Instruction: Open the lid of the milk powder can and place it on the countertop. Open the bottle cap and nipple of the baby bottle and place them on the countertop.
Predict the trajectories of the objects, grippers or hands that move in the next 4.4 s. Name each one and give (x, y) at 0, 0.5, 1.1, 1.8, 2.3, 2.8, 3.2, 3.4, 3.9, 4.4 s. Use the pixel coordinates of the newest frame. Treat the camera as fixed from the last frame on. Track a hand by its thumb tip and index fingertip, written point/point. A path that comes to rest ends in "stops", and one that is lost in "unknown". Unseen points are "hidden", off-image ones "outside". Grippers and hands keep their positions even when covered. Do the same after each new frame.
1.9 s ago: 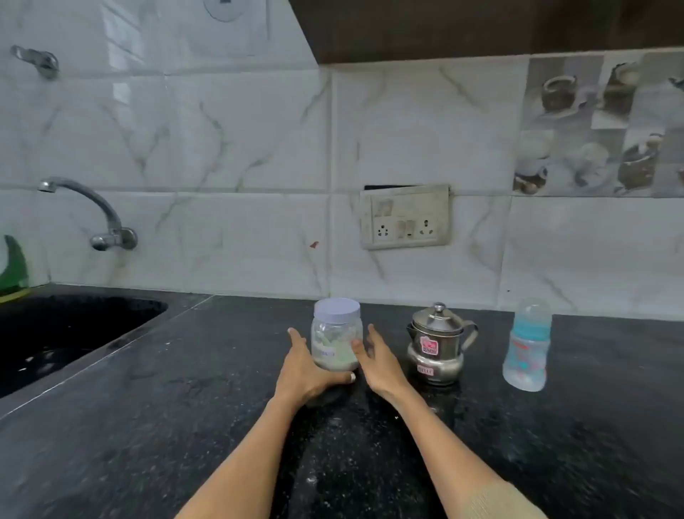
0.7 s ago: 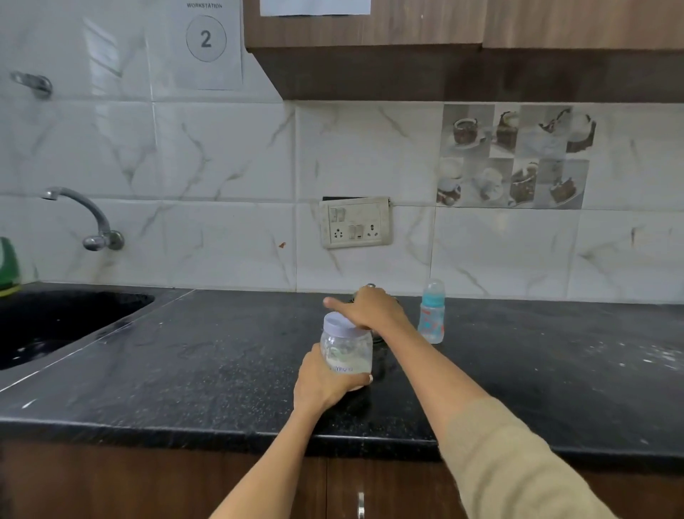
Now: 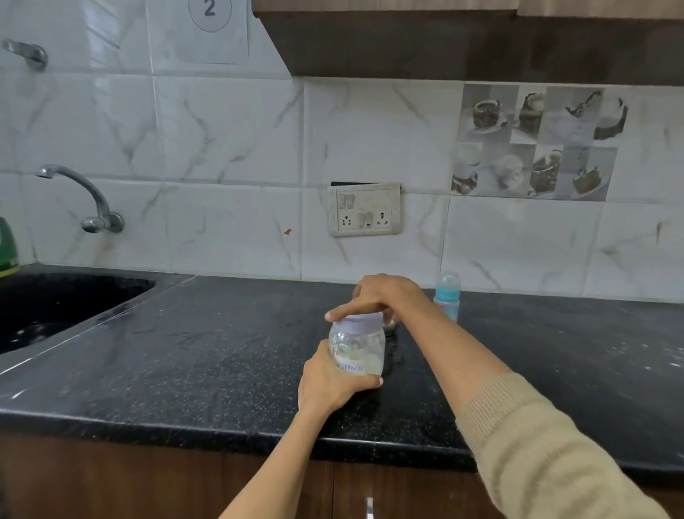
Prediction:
clear milk powder jar: (358, 352) (358, 351) (358, 352) (357, 347) (308, 329) (301, 306) stops
lavender jar lid: (360, 320) (360, 318) (359, 318) (373, 285) (362, 359) (306, 364) (301, 368) stops
left hand: (383, 377)/(343, 342) (383, 379)/(343, 346) (382, 379)/(342, 346) (384, 381)/(344, 348) (334, 359)/(302, 336) (317, 329)/(304, 318) (319, 331)/(300, 315) (317, 325)/(258, 297) (430, 339)/(370, 299) (450, 313)/(423, 299)
right hand: (326, 320)/(358, 311) (339, 324)/(350, 307) (333, 336)/(324, 298) (370, 312)/(361, 269) (366, 381)/(391, 350) (307, 386)/(338, 367) (294, 389)/(326, 364) (303, 379)/(329, 359) (424, 338)/(444, 332) (445, 316)/(456, 302)

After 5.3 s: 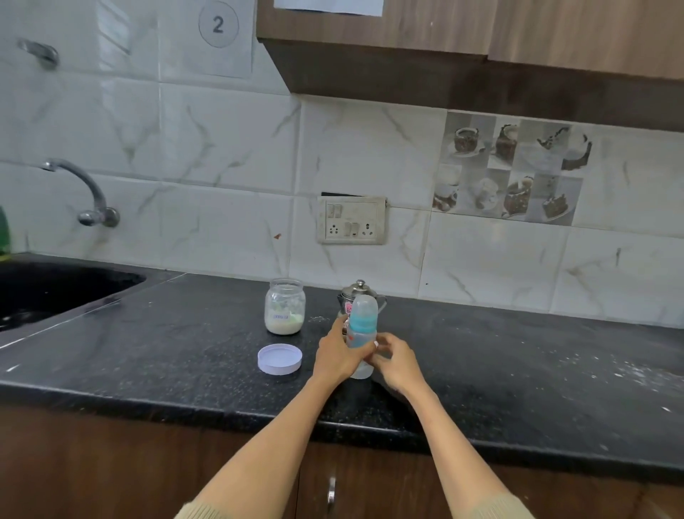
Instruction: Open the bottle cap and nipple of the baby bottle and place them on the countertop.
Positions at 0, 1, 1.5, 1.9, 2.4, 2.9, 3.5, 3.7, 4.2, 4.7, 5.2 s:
clear bottle cap: (364, 306) (362, 304) (357, 301) (357, 299) (353, 300) (363, 284) (400, 338) (400, 340) (391, 330) stops
left hand: (376, 342)/(352, 316) (373, 329)/(365, 322) (370, 330)/(363, 319) (368, 331)/(363, 321) (367, 332)/(363, 326) (366, 333)/(363, 323) stops
right hand: (364, 352)/(369, 336) (359, 319)/(367, 313) (341, 311)/(352, 311) (348, 324)/(343, 317) (342, 328)/(360, 313) (369, 310)/(350, 291) (383, 348)/(403, 330) (382, 348)/(407, 336) (408, 305)/(405, 280) (342, 320)/(358, 312) (343, 325)/(353, 315)

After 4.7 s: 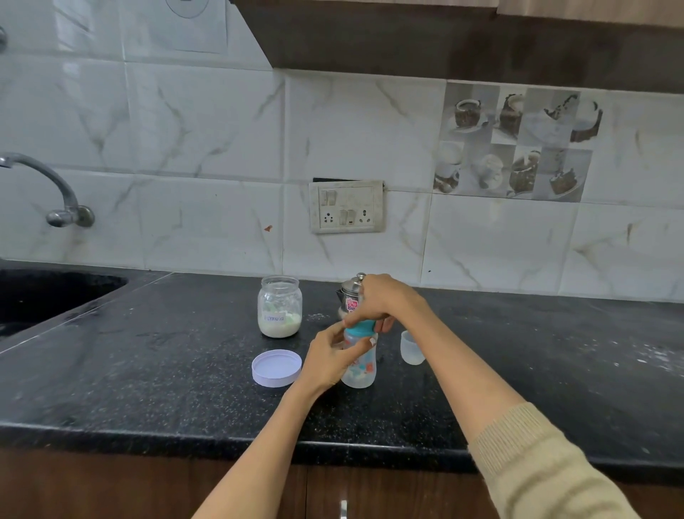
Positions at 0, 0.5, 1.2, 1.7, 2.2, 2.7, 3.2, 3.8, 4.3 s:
bottle nipple with blue ring: (360, 326) (361, 325) (361, 323) (362, 324) (368, 311) (364, 316) (359, 322) stops
left hand: (371, 338)/(367, 324) (370, 340)/(367, 325) (372, 344)/(367, 329) (380, 355)/(362, 342) (363, 358)/(348, 334) (378, 359)/(359, 347) (376, 360)/(362, 340) stops
right hand: (344, 322)/(361, 311) (346, 327)/(356, 314) (352, 334)/(357, 322) (343, 342)/(363, 322) (346, 328)/(365, 333) (362, 314)/(346, 316) (362, 295)/(361, 288) (350, 327)/(335, 319) (369, 332)/(343, 324)

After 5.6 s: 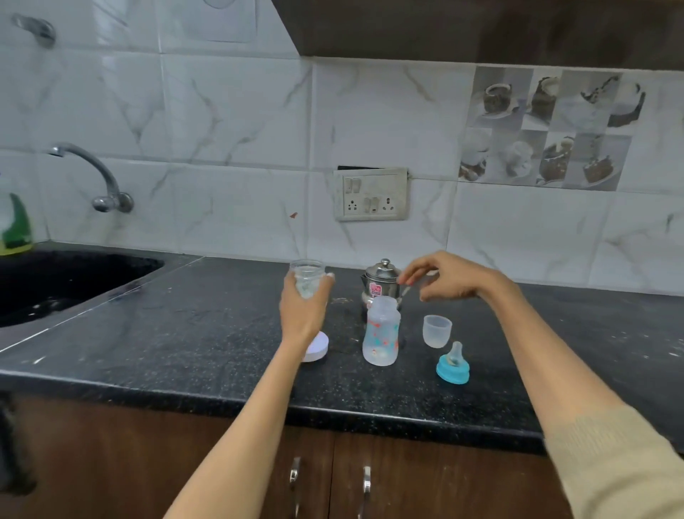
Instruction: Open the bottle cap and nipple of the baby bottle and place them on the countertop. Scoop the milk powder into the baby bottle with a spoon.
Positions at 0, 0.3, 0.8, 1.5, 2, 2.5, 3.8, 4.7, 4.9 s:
clear milk powder jar: (308, 285) (308, 285) (304, 289) (307, 281) (319, 277) (354, 281) (336, 305) (331, 303) (329, 303)
pale green measuring spoon: hidden hidden hidden (307, 275) (316, 268) (358, 260) (413, 294) (395, 299) (396, 299)
left hand: (330, 278)/(297, 266) (305, 314)/(261, 288) (323, 305)/(297, 288) (325, 303)/(297, 277) (340, 301)/(309, 276) (377, 308)/(341, 280) (359, 327)/(319, 302) (353, 324)/(312, 301) (352, 324)/(312, 303)
right hand: (422, 299)/(398, 284) (343, 258)/(335, 255) (277, 268)/(294, 279) (295, 254)/(310, 269) (315, 256)/(315, 257) (378, 254)/(380, 255) (437, 291)/(436, 292) (398, 296)/(396, 289) (405, 302)/(401, 293)

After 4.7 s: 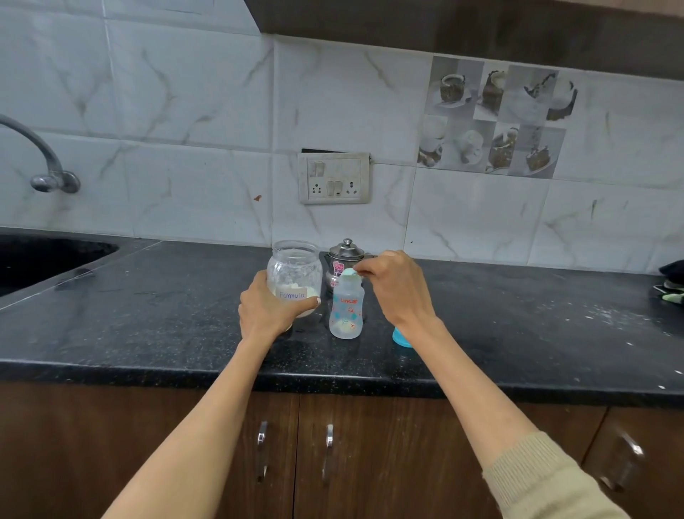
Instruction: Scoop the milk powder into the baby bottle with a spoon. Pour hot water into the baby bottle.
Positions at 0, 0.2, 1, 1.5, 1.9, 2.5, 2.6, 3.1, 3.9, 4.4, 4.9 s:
clear milk powder jar: (295, 277) (293, 277) (291, 278) (295, 272) (275, 260) (268, 259) (268, 262) (268, 273) stops
pale green measuring spoon: (354, 271) (355, 271) (355, 274) (320, 222) (279, 246) (273, 255) (274, 258) (275, 267) stops
left hand: (316, 297)/(277, 277) (315, 297)/(277, 279) (313, 297)/(274, 278) (314, 293)/(279, 276) (295, 280)/(261, 262) (287, 272)/(257, 258) (287, 275)/(258, 261) (287, 287)/(258, 271) (368, 289)/(325, 255) (359, 323)/(348, 298) (360, 320)/(350, 295)
right hand: (357, 269)/(355, 262) (363, 274)/(360, 266) (371, 280)/(366, 273) (343, 216)/(344, 211) (293, 222)/(295, 222) (276, 240)/(279, 234) (278, 245)/(281, 238) (278, 256)/(279, 248) (379, 232)/(384, 220) (371, 251)/(375, 245) (369, 259)/(364, 255)

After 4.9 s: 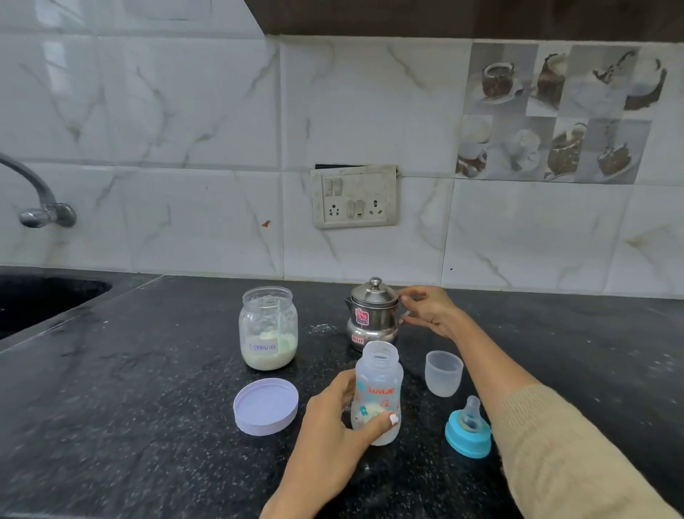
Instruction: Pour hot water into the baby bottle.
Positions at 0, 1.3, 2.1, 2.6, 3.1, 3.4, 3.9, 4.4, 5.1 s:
small steel kettle: (373, 316) (429, 297) (446, 368) (443, 369) (452, 364) (449, 357) stops
left hand: (397, 418)/(380, 375) (393, 412)/(368, 370) (391, 410)/(361, 357) stops
right hand: (401, 301)/(395, 295) (467, 273)/(456, 266) (485, 313)/(466, 309) (472, 304)/(455, 304) (475, 295)/(456, 296) (469, 287)/(449, 288) stops

